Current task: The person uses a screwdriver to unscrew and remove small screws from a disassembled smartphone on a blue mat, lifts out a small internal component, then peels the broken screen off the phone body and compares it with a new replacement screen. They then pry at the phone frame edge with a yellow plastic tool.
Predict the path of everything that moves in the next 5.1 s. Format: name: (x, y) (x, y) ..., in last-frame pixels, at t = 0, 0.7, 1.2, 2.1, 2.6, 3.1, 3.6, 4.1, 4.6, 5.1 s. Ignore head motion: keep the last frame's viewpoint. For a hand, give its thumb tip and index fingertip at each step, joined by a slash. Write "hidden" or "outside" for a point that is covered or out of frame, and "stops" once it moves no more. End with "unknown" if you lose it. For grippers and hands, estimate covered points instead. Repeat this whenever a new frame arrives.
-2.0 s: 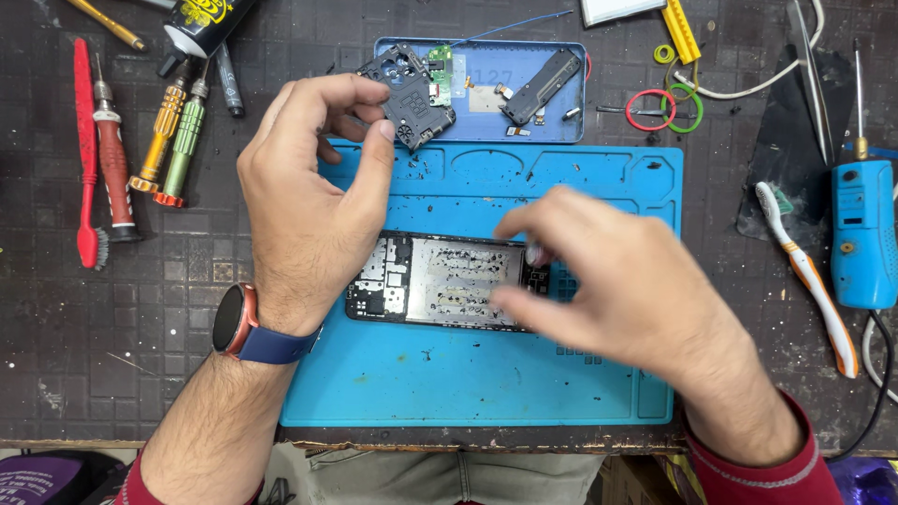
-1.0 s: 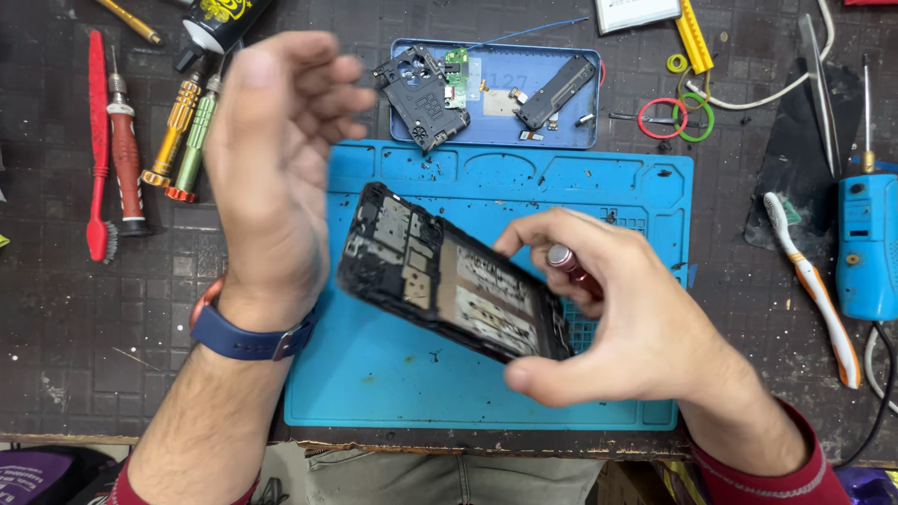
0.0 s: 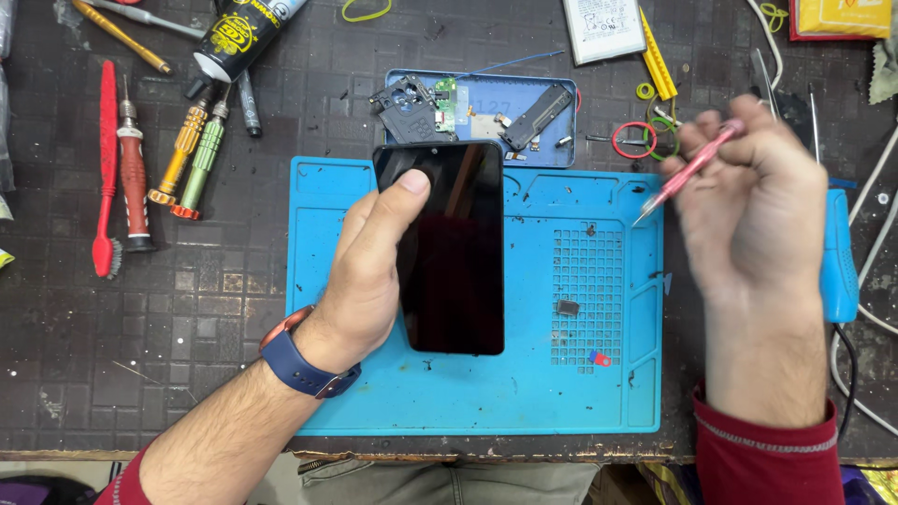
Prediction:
black smartphone body with screen: (448, 247) (389, 245) (346, 254) (353, 254) (366, 253) (421, 237) (474, 271) (479, 283) (468, 283) (463, 284)
pink precision screwdriver: (688, 173) (685, 124) stops
small black phone speaker component: (567, 307) (567, 307) (569, 303) hidden hidden hidden hidden hidden (497, 105) (497, 105)
metal tweezers: (763, 81) (763, 81) (763, 81) (763, 81) (763, 81) (763, 81) (763, 81) (763, 81) (763, 81) (780, 99)
blue electric glue remover tool: (838, 257) (838, 257) (838, 257) (838, 257) (838, 257) (838, 257) (838, 257) (838, 257) (838, 257) (855, 282)
left hand: (413, 176)/(475, 184) (372, 181)/(399, 146) (256, 156)/(394, 165) (247, 145)/(391, 164) (281, 173)/(374, 174) (392, 148)/(420, 136) (448, 193)/(465, 213) (476, 235)/(484, 204) (468, 229)/(469, 199) (462, 225)/(462, 193)
right hand: (725, 139)/(729, 94) (610, 222)/(637, 202) (564, 328)/(575, 286) (568, 307)/(566, 270) (589, 276)/(583, 245) (585, 291)/(580, 253) (565, 194)/(563, 178) (556, 185)/(561, 175) (576, 139)/(585, 121) (728, 170)/(800, 158)

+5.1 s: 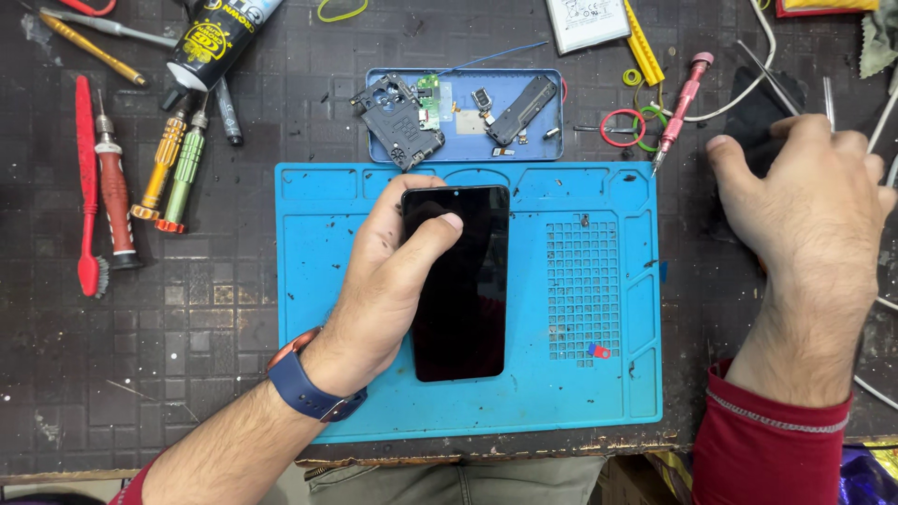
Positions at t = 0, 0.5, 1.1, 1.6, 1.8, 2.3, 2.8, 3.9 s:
black smartphone body with screen: (457, 282) (458, 281) (456, 281) (450, 281) (450, 282) (450, 285) (465, 302) (458, 307)
scratched black screen sheet: (761, 119) (763, 122) (754, 149) (796, 161) (790, 135) (610, 124) (612, 101) (595, 121)
metal tweezers: (770, 77) (774, 82) (793, 67) (792, 73) (792, 77) (790, 93) stops
blue electric glue remover tool: (847, 258) (868, 278) hidden hidden hidden (805, 251) stops
white and orange toothbrush: (763, 261) (755, 250) (735, 289) stops
left hand: (453, 223)/(452, 190) (450, 220)/(458, 196) (447, 217)/(458, 200) (446, 213)/(447, 198) (448, 214)/(443, 204) (454, 222)/(453, 208) (413, 203)/(484, 212) (411, 215)/(477, 223)
right hand: (721, 151)/(793, 136) (728, 143)/(834, 142) (722, 139)/(848, 110) (781, 112)/(807, 82) (795, 117)/(808, 71) (621, 199)/(634, 176) (601, 195)/(601, 178) (553, 215)/(556, 198)

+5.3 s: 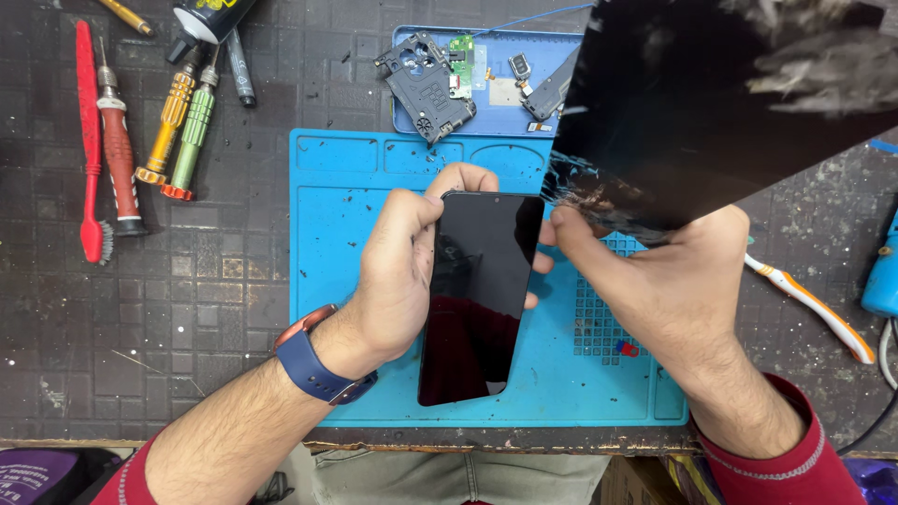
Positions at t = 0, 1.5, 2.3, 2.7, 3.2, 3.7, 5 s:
black smartphone body with screen: (478, 296) (471, 304) (452, 265) (384, 209) (383, 205) (395, 211) (405, 213)
scratched black screen sheet: (709, 98) (663, 100) (714, 128) (729, 147) (703, 139) (609, 138) (629, 211)
left hand: (434, 193)/(501, 209) (442, 199)/(494, 208) (400, 181)/(462, 133) (262, 178)/(311, 79) (270, 183)/(311, 68) (223, 144)/(371, 82) (288, 136)/(403, 84)
right hand: (565, 215)/(571, 208) (543, 210)/(543, 211) (569, 216)/(567, 213) (562, 260)/(565, 248) (544, 267)/(552, 240) (524, 268)/(525, 251) (521, 274)/(524, 256)

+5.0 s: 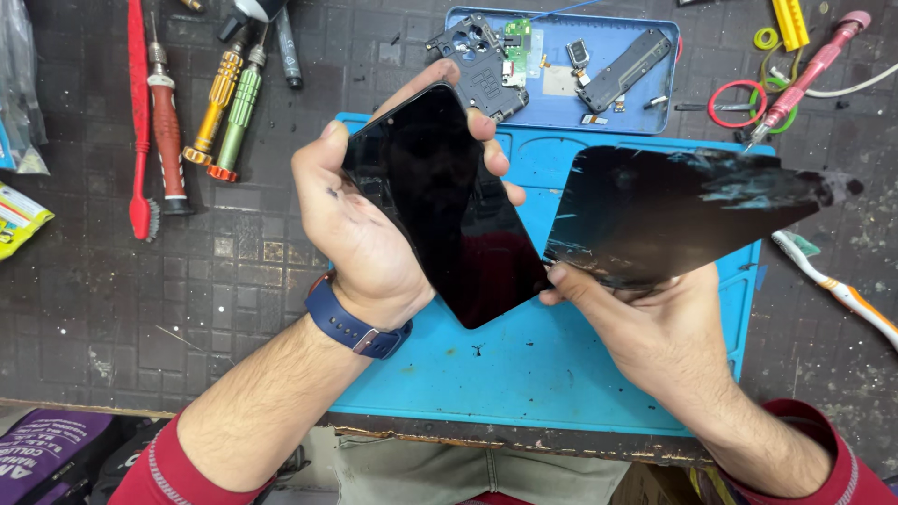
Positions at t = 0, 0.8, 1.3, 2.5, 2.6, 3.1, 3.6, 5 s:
scratched black screen sheet: (681, 213) (726, 143) (704, 144) (694, 143) (685, 146) (678, 144) (687, 149) (704, 145)
left hand: (333, 121)/(451, 70) (321, 107)/(471, 60) (323, 123)/(501, 111) (319, 147)/(483, 127) (311, 141)/(477, 113) (297, 131)/(463, 103) (306, 131)/(487, 116) (321, 130)/(432, 62)
right hand: (559, 273)/(563, 254) (559, 267)/(565, 249) (555, 264)/(558, 219) (559, 265)/(563, 275) (558, 271)/(562, 276) (560, 274)/(562, 275) (570, 270)/(561, 243) (572, 281)/(570, 246)

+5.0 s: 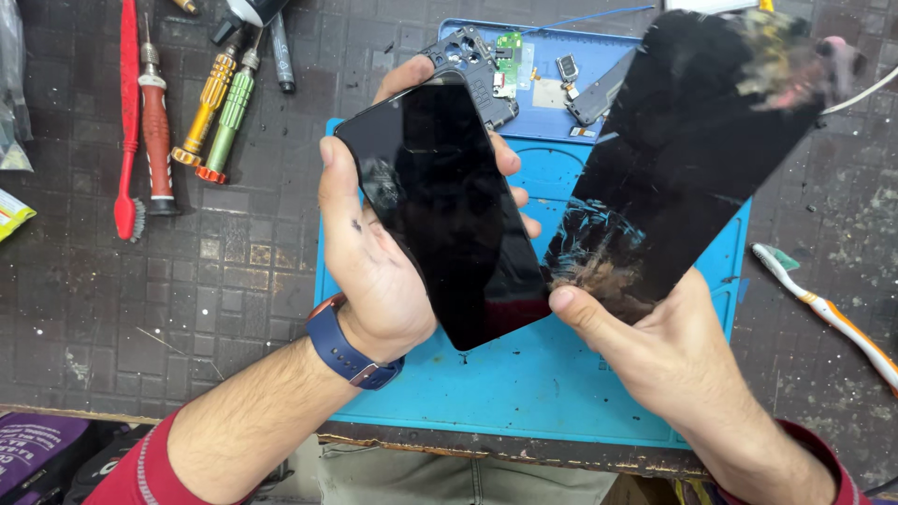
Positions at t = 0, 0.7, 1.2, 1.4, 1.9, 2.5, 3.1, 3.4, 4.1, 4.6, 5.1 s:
black smartphone body with screen: (446, 210) (461, 227) (478, 240) (482, 242) (503, 256) (499, 264) (507, 276) (514, 287) (518, 294) (524, 309) (525, 322)
scratched black screen sheet: (688, 161) (696, 172) (711, 173) (715, 175) (717, 166) (681, 152) (712, 144) (717, 140) (702, 136) (717, 133) (704, 116)
left hand: (312, 135)/(424, 73) (336, 154)/(453, 110) (364, 161)/(494, 126) (373, 157)/(503, 127) (410, 182)/(528, 149) (409, 164)/(513, 160) (432, 183)/(520, 193) (449, 188)/(534, 201) (465, 171)/(536, 196) (492, 183)/(545, 214) (482, 161)/(602, 215)
right hand: (559, 291)/(557, 256) (550, 292)/(550, 241) (554, 293)/(555, 274) (554, 291)/(559, 274) (556, 279)/(556, 251) (574, 263)/(559, 223) (571, 262)/(569, 265) (577, 256)/(575, 258) (594, 234)/(586, 232) (595, 230)/(596, 225) (637, 239)/(633, 180)

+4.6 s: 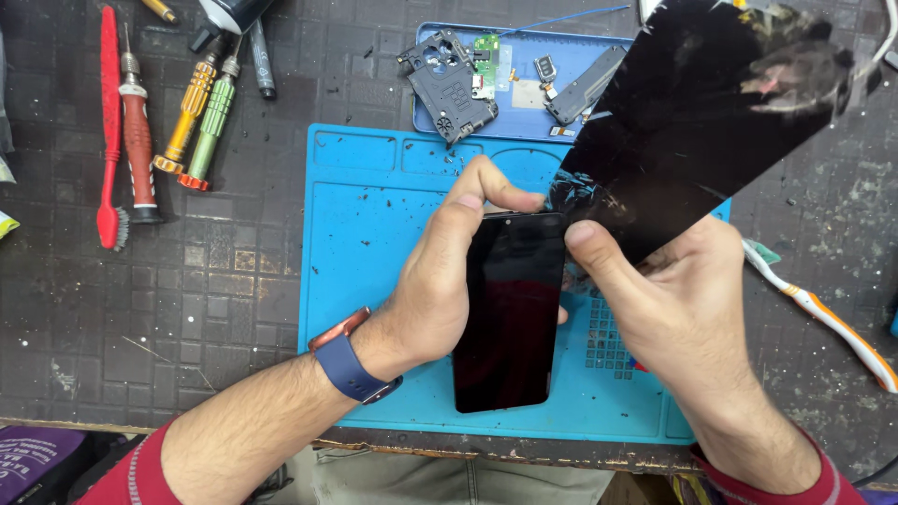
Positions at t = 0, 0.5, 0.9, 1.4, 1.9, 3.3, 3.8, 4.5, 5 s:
black smartphone body with screen: (509, 309) (510, 322) (507, 331) (510, 336) (513, 356) (497, 356) (489, 319) (483, 319) (499, 350)
scratched black screen sheet: (695, 129) (681, 113) (597, 135) (686, 132) (764, 237) (793, 182) (868, 116) outside outside
left hand: (474, 184)/(529, 214) (461, 163)/(585, 214) (461, 181)/(594, 241) (461, 183)/(601, 265) (471, 246)/(603, 321) (518, 245)/(594, 308) (480, 199)/(568, 262) (401, 177)/(558, 260) (435, 243)/(579, 313)
right hand: (578, 228)/(581, 224) (620, 236)/(616, 178) (590, 252)/(587, 210) (637, 231)/(615, 178) (711, 304)/(662, 312) (683, 279)/(751, 183) (887, 172)/outside (746, 118)/(734, 85) (758, 116)/(771, 100)

